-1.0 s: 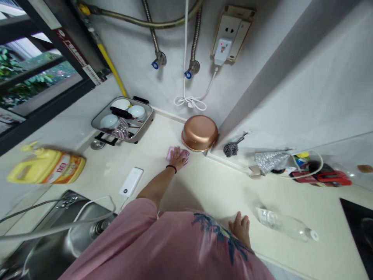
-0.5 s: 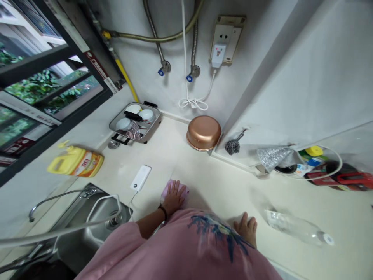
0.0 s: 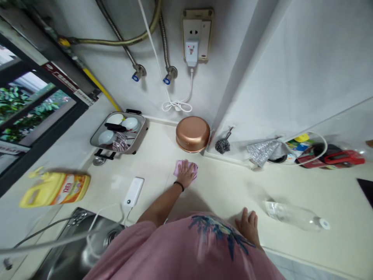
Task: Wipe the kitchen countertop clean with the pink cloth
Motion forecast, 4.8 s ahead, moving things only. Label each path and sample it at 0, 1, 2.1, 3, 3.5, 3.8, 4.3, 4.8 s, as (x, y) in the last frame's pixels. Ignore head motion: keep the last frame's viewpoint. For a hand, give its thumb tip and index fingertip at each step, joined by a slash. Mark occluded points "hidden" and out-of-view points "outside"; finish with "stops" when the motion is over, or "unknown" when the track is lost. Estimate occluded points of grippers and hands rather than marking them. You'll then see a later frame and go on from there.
pink cloth: (186, 170) (172, 203) hidden (187, 180) (192, 200) (162, 207) (211, 207) (228, 187)
left hand: (194, 174)/(193, 165) (178, 213)/(179, 201) unknown

